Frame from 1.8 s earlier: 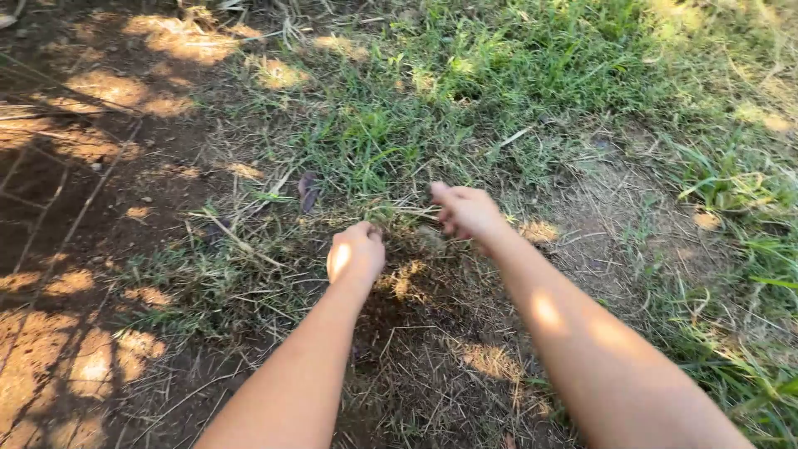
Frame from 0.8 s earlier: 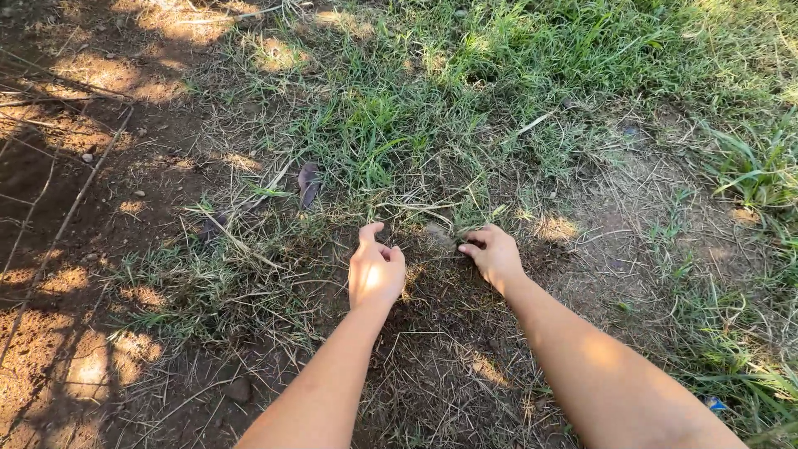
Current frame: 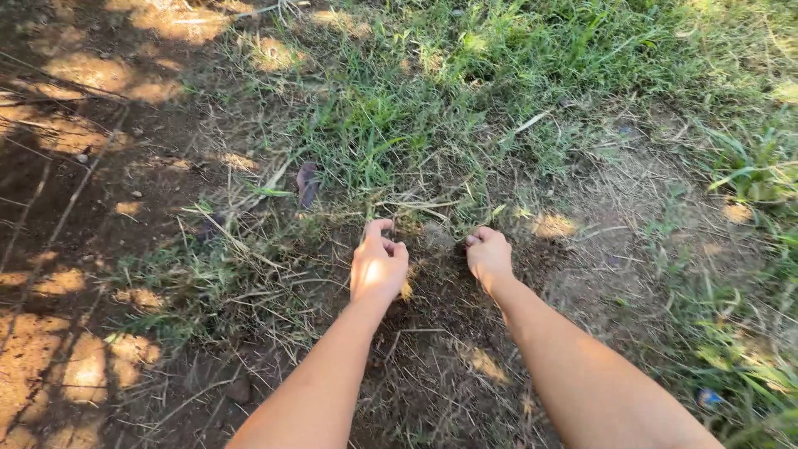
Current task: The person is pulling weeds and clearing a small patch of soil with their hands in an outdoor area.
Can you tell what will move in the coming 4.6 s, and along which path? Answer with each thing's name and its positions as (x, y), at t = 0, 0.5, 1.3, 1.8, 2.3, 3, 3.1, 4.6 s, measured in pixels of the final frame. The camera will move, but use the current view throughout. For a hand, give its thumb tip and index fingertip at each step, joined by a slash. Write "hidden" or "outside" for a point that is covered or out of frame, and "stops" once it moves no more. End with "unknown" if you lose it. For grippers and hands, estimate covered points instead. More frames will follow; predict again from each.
small weed tuft: hidden hidden hidden hidden hidden (459, 229) (453, 230) (484, 221)
left hand: (398, 248)/(384, 224) (419, 232)/(417, 239) (393, 242)/(383, 220) (449, 273)/(438, 237) stops
right hand: (470, 237)/(466, 237) (429, 237)/(430, 233) (466, 239)/(472, 229) (462, 226)/(466, 220) (467, 228)/(465, 226) (458, 239)/(461, 224) (452, 241)/(455, 231) (476, 228)/(474, 232)

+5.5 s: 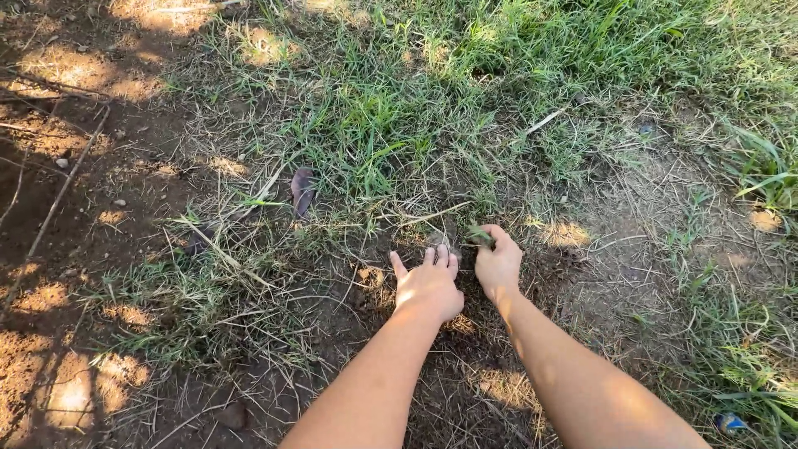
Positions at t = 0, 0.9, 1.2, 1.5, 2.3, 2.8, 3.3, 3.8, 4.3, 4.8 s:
pile of pulled grass and weeds: (212, 299) (212, 299) (212, 299) (212, 299) (212, 299) (194, 306) (206, 324) (191, 323) (196, 319) (196, 319)
small weed tuft: (480, 236) (463, 231) (468, 235) (454, 223) hidden hidden hidden hidden hidden hidden
left hand: (454, 293)/(453, 251) (453, 298)/(452, 252) (455, 298)/(453, 254) (460, 301)/(456, 255) (314, 285)/(304, 279) (251, 293)/(242, 274) (224, 277)/(221, 275) (271, 297)/(258, 261) (285, 305)/(268, 264) (277, 298)/(272, 271)
right hand: (479, 238)/(481, 228) (457, 235)/(460, 227) (470, 243)/(464, 241) (447, 237)/(459, 233) (322, 276)/(330, 241) (223, 354)/(219, 323) (276, 300)/(260, 285) (313, 249)/(328, 264) (270, 248)/(271, 243) (238, 237)/(229, 226)

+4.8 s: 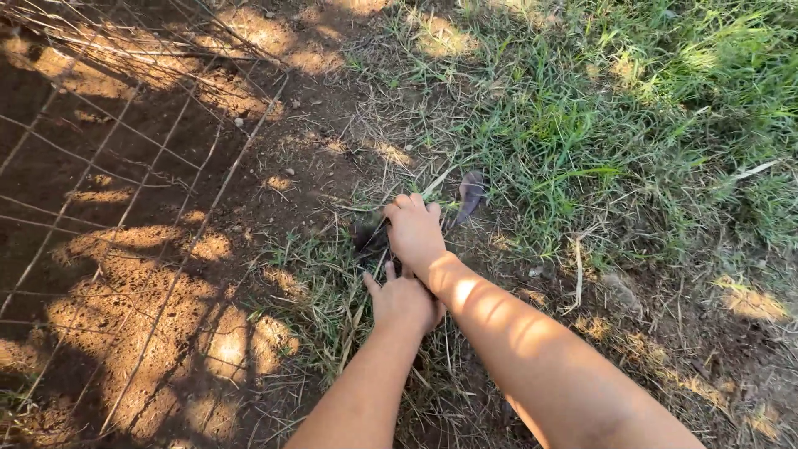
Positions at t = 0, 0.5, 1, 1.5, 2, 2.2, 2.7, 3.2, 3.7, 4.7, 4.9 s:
pile of pulled grass and weeds: (347, 307) (347, 307) (347, 307) (347, 307) (347, 307) (347, 307) (347, 307) (347, 307) (347, 307) (347, 327) (345, 304)
bunch of long grass stems: (421, 195) (418, 197) (500, 219) (630, 214) (603, 237) (629, 271) (569, 247) (475, 252) (462, 315) hidden hidden
left hand: (436, 302)/(424, 270) (443, 306)/(426, 274) (441, 308)/(421, 259) (528, 229)/(519, 235) (558, 233)/(572, 234) (610, 235)/(615, 268) (534, 270)/(508, 275) (443, 160)/(454, 174) (515, 275)/(444, 232) (449, 312)/(387, 276) (482, 285)/(445, 224)
right hand: (394, 228)/(385, 215) (386, 228)/(387, 219) (469, 246)/(471, 246) (609, 232)/(604, 246) (648, 286)/(624, 301) (659, 292)/(648, 287) (587, 264)/(596, 214) (466, 349)/(448, 300) (463, 289)/(447, 289) (568, 300)/(555, 289) (628, 291)/(610, 281)

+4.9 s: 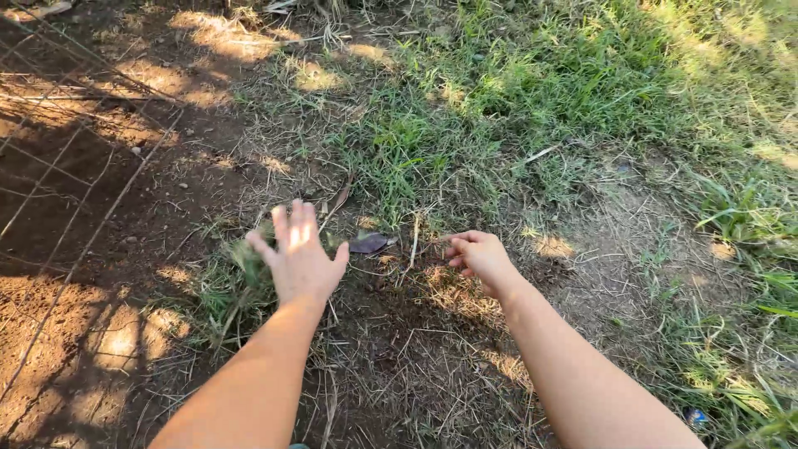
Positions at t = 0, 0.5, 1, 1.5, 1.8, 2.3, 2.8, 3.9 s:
pile of pulled grass and weeds: (243, 293) (243, 293) (243, 293) (229, 300) (219, 296) stops
left hand: (342, 245)/(306, 200) (352, 285)/(339, 244) (341, 261)/(325, 235) (317, 274)/(266, 283) (320, 272)/(290, 249) (347, 238)/(349, 207) (339, 278)/(291, 263) (348, 281)/(284, 249)
right hand: (456, 242)/(448, 240) (475, 252)/(468, 253) (450, 256)/(443, 255) (441, 253)/(435, 254) (438, 247)/(431, 247) (448, 257)/(440, 257) (388, 243)/(395, 228) (377, 264)/(378, 268)

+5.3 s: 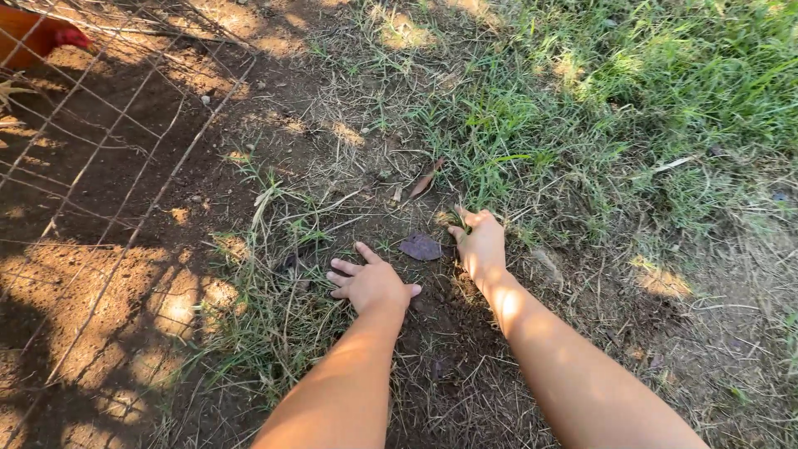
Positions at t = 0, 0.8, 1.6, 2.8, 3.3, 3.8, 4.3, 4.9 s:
handful of green grass with roots: (464, 217) (429, 260) (527, 159) (475, 217) (478, 229) (474, 240) (495, 239) (491, 238)
left hand: (420, 291)/(354, 241) (419, 292)/(352, 241) (420, 291)/(352, 241) (418, 290)/(349, 240) (419, 289)/(351, 240) (418, 291)/(350, 240) (416, 290)/(349, 240) (398, 278)/(382, 249)
right hand: (448, 227)/(458, 202) (446, 287)/(442, 283) (521, 168)/(521, 166) (460, 228)/(466, 217) (469, 234)/(467, 230) (459, 246)/(453, 238) (479, 247)/(471, 249) (473, 240)/(469, 240)

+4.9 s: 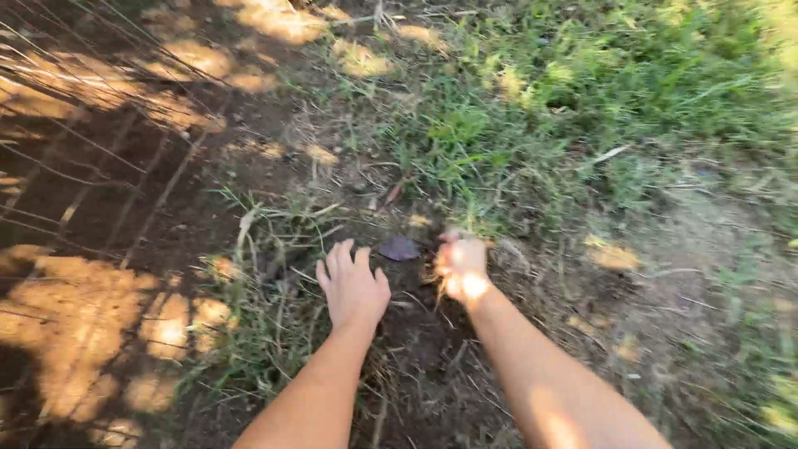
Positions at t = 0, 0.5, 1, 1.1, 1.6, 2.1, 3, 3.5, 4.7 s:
handful of green grass with roots: (459, 234) (464, 251) (505, 250) (559, 202) (512, 205) (279, 272) hidden hidden hidden
left hand: (379, 278)/(362, 254) (438, 236)/(435, 241) (507, 314)/(509, 324) (562, 285)/(558, 293) (513, 218)/(532, 229) (297, 303)/(266, 297) (458, 281)/(449, 254) (444, 299)/(424, 267) (456, 308)/(420, 264)
right hand: (444, 238)/(440, 239) (460, 256)/(455, 271) (503, 260)/(497, 274) (546, 228)/(544, 241) (561, 190)/(509, 206) (526, 224)/(511, 226) (511, 262)/(504, 253) (489, 277)/(485, 265) (496, 277)/(489, 260)

